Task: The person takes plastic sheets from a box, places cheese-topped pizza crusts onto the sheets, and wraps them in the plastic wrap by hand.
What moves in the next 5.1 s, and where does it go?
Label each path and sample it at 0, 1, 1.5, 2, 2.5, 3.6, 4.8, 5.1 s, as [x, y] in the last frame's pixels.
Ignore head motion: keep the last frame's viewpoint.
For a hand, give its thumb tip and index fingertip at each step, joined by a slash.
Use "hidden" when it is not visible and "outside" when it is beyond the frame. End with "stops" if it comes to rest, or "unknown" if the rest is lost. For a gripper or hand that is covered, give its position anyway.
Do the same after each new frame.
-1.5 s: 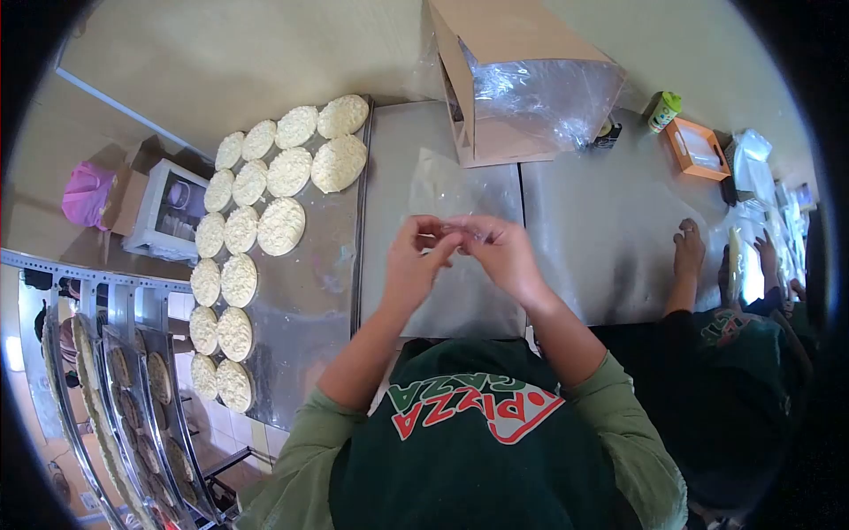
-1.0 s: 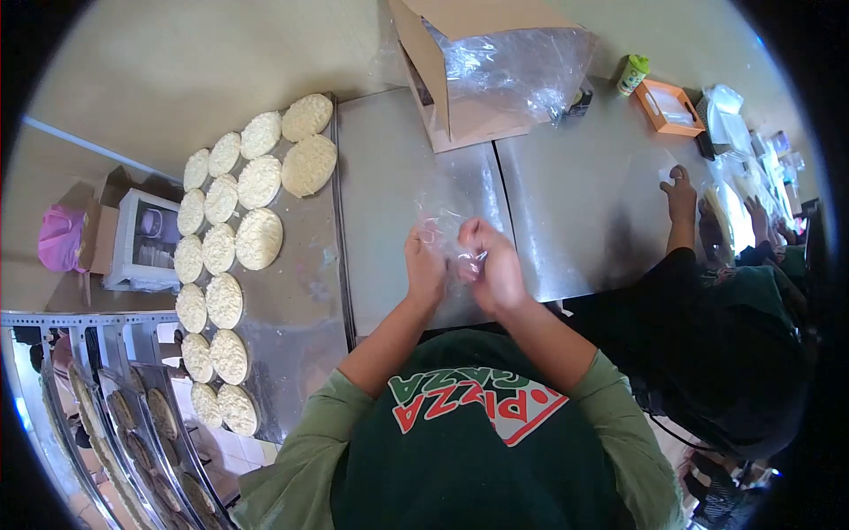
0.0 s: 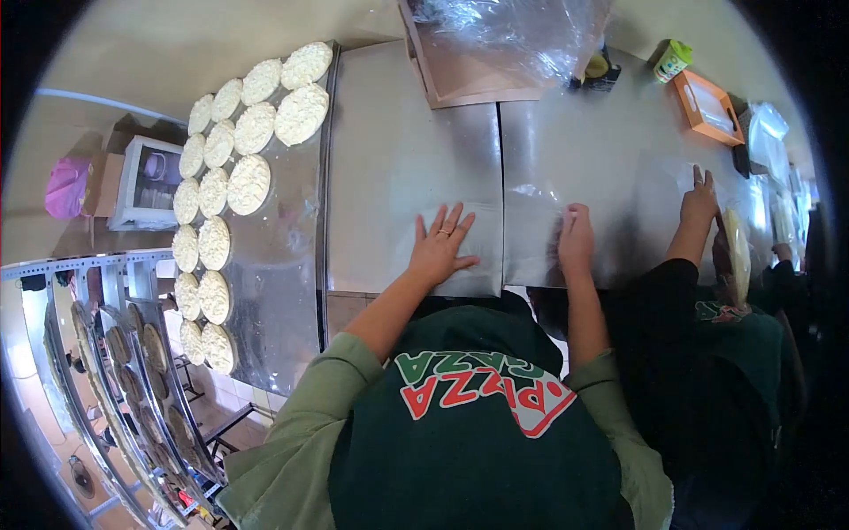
cheese-topped pizza crust: [219, 347] [219, 347] [214, 346] [261, 294] [487, 233] [499, 238] [504, 251] [486, 241]
clear plastic sheet: [501, 238] [497, 246] [500, 264] [482, 238] [520, 221] [505, 240] [508, 252] [486, 241]
left hand: [473, 261]/[469, 219] [219, 371]/[231, 362] [214, 392]/[205, 357] [225, 333]/[239, 296] [425, 193]/[484, 209] [484, 257]/[483, 216] [501, 253]/[518, 215] [451, 230]/[441, 202]
right hand: [569, 212]/[572, 208] [528, 246]/[520, 210] [539, 247]/[530, 205] [527, 259]/[541, 204] [552, 224]/[553, 207] [512, 276]/[513, 280] [480, 290]/[484, 285] [515, 241]/[528, 239]

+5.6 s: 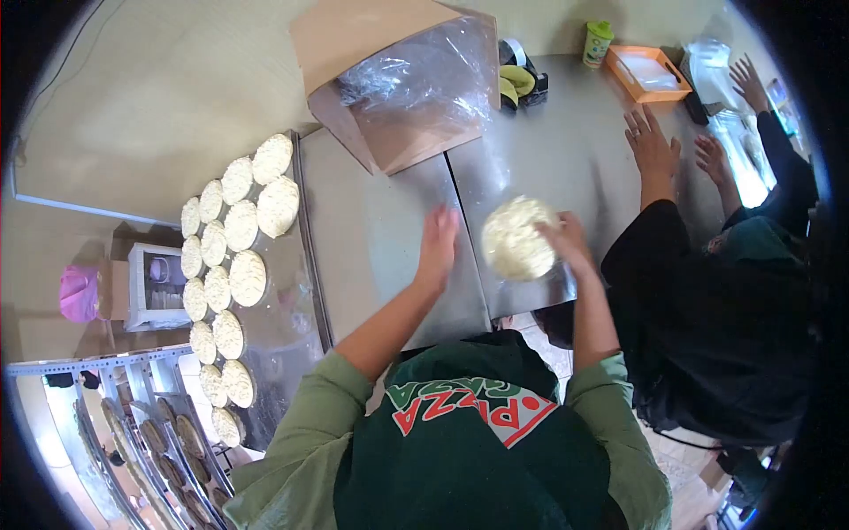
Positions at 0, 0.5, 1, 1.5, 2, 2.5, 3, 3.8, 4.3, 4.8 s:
cheese-topped pizza crust: [520, 238] [588, 210] stops
clear plastic sheet: [520, 238] [588, 210] stops
clear plastic sheet: hidden hidden [332, 207] [345, 261] [529, 151] [606, 108] [626, 136] [509, 193] [331, 284] [433, 283]
left hand: [454, 213]/[446, 209] [404, 88]/[400, 84] [313, 229]/[325, 234] [314, 248]/[314, 240] [515, 173]/[508, 156] [600, 124]/[593, 111] [619, 114]/[621, 91] [480, 198]/[476, 196] [295, 257]/[310, 276] [349, 273]/[348, 276]
right hand: [537, 227]/[553, 219] [505, 180]/[504, 159] [389, 85]/[401, 65] [362, 234]/[364, 234] [547, 139]/[542, 142] [631, 110]/[628, 113] [638, 132]/[631, 132] [498, 215]/[489, 199] [342, 257]/[340, 256] [515, 241]/[518, 241]

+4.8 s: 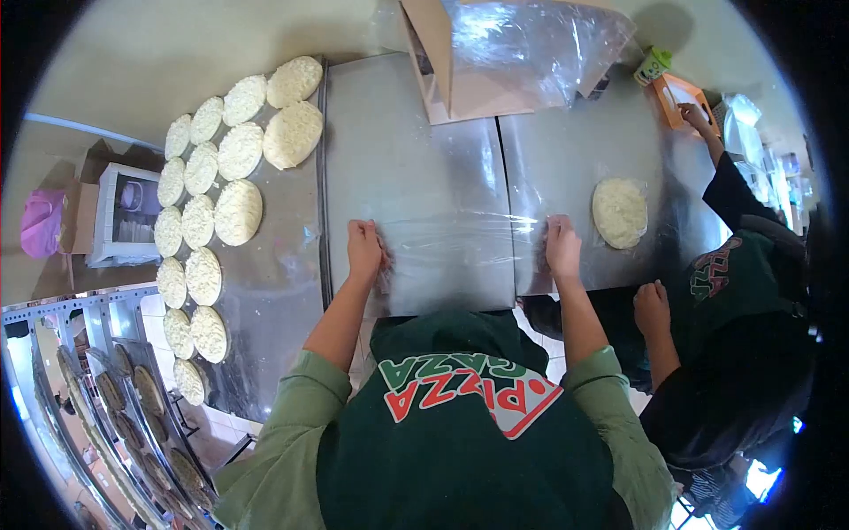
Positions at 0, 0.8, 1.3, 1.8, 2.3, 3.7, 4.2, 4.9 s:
cheese-topped pizza crust: [208, 334] [208, 334] [208, 334] [212, 330] [413, 246] [501, 230] [497, 229] [504, 238]
clear plastic sheet: [464, 245] [477, 239] [491, 250] [491, 247] [499, 234] [512, 235] [541, 243] [511, 239]
left hand: [371, 220]/[367, 223] [460, 277]/[449, 224] [197, 357]/[210, 363] [201, 377]/[196, 337] [341, 234]/[393, 219] [497, 253]/[501, 215] [548, 257]/[571, 204] [489, 242]/[495, 207]
right hand: [552, 220]/[553, 221] [532, 268]/[529, 224] [545, 235]/[544, 217] [542, 232]/[546, 212] [550, 234]/[551, 215] [518, 271]/[515, 274] [572, 247]/[581, 234] [493, 282]/[491, 271]

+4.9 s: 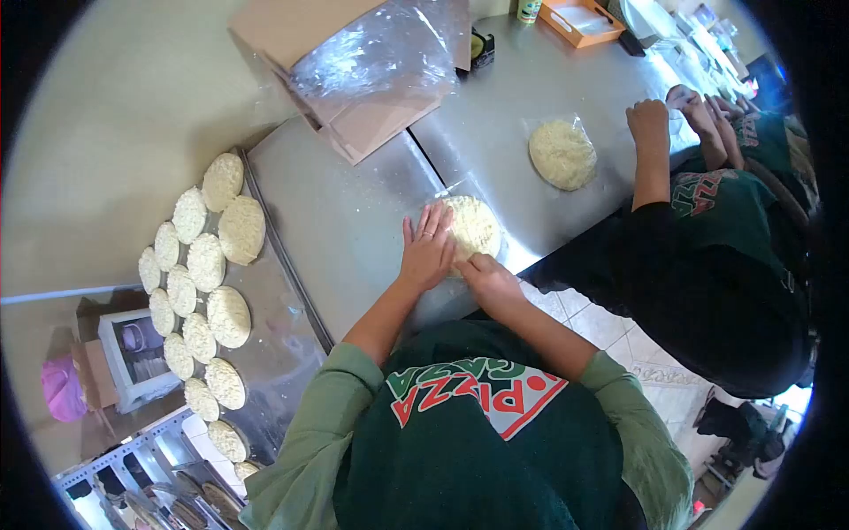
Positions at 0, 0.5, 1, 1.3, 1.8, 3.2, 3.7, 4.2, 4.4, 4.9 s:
cheese-topped pizza crust: [464, 233] [458, 233] [544, 159] [565, 145] [618, 60] [618, 60] [618, 60] [618, 60] hidden hidden
clear plastic sheet: [467, 233] [458, 233] [546, 158] [565, 144] [563, 133] [563, 133] [563, 133] hidden hidden hidden
clear plastic sheet: hidden hidden hidden hidden [369, 88] [348, 263] [406, 281] [463, 240] [466, 225] [437, 228]
left hand: [453, 243]/[443, 209] [418, 237]/[395, 215] [483, 133]/[450, 123] [429, 40]/[403, 41] [352, 78]/[362, 97] [285, 275]/[298, 287] [310, 282]/[322, 293] [441, 268]/[411, 229] [442, 267]/[400, 223] [246, 338]/[236, 350]
right hand: [472, 280]/[465, 271] [484, 218]/[492, 206] [560, 144]/[555, 137] [578, 143]/[591, 127] [387, 92]/[377, 73] [376, 228]/[374, 228] [458, 194]/[454, 201] [513, 186]/[517, 180] [520, 173]/[518, 154] [480, 221]/[468, 191]

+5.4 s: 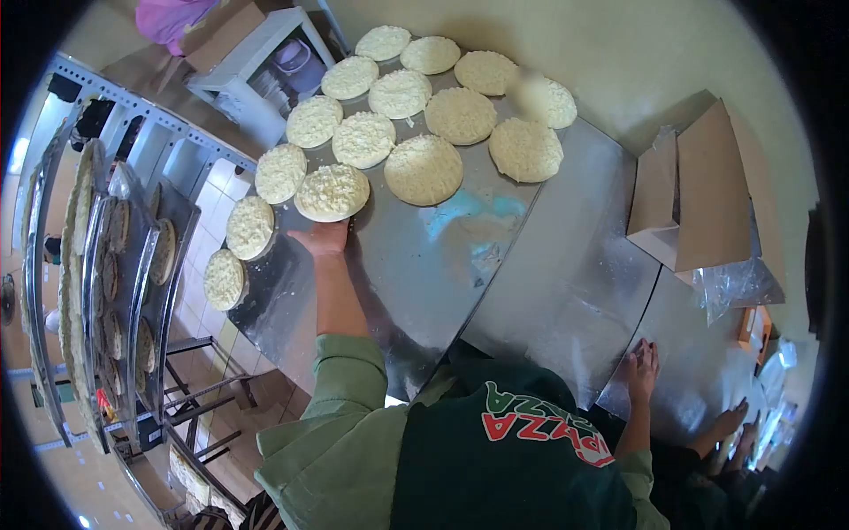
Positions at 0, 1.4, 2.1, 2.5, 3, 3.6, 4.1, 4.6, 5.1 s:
cheese-topped pizza crust: [332, 193] [614, 349] [617, 355] [616, 347] [624, 351] [599, 342] [652, 369] [684, 389] [715, 410]
clear plastic sheet: [600, 338] [604, 345] [635, 370] [644, 387] [662, 372] [615, 351] [664, 376] [686, 385] [710, 395]
clear plastic sheet: hidden hidden hidden hidden hidden hidden hidden [726, 289] [653, 287]
left hand: [283, 232]/[315, 196] [573, 289]/[570, 274] [601, 376]/[630, 345] [635, 386]/[666, 360] [661, 326]/[678, 311] [585, 320]/[578, 309] [738, 335]/[752, 300] [731, 278]/[730, 263] [639, 251]/[643, 239]
right hand: [632, 358]/[647, 339] [535, 370]/[548, 350] [610, 392]/[608, 392] [644, 394]/[647, 392] [611, 384]/[614, 378] [627, 356]/[627, 358] [672, 374]/[680, 376] [732, 302]/[743, 286] [708, 207]/[711, 205]

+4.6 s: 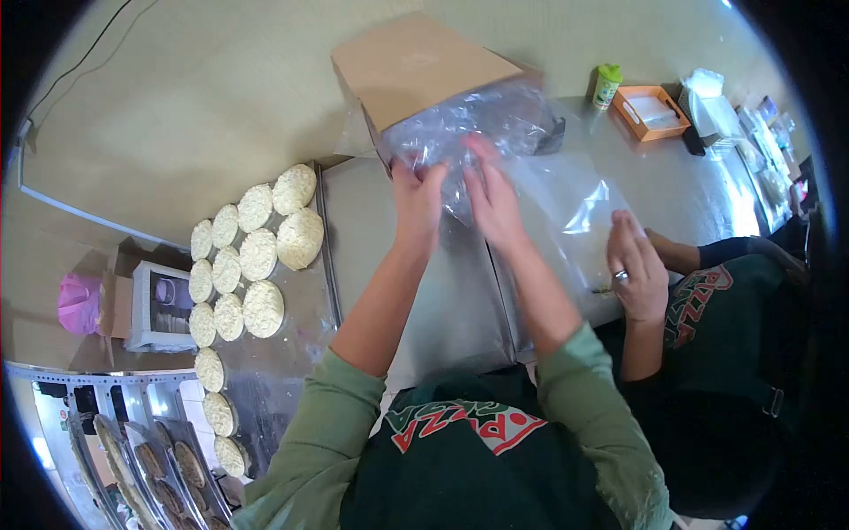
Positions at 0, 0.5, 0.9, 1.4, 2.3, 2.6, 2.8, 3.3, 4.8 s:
cheese-topped pizza crust: [617, 249] [667, 229] [708, 210] [708, 210] [708, 210] [708, 210] hidden hidden hidden
clear plastic sheet: [590, 255] [611, 241] [633, 226] [633, 226] hidden hidden hidden hidden hidden
clear plastic sheet: [448, 172] [338, 278] [404, 282] [395, 295] [413, 326] [451, 322] [463, 304] [506, 300] [496, 301]
left hand: [436, 161]/[430, 150] [279, 284]/[304, 259] [337, 295]/[366, 269] [343, 298]/[345, 288] [362, 307]/[373, 329] [382, 302]/[391, 321] [374, 304]/[384, 315] [471, 340]/[457, 291] [231, 493]/[226, 463]
right hand: [468, 172]/[468, 143] [426, 119]/[436, 109] [457, 221]/[447, 228] [453, 273]/[440, 281] [455, 298]/[450, 299] [519, 276]/[513, 283] [539, 270]/[536, 269] [568, 271]/[566, 264] [537, 265]/[532, 248]

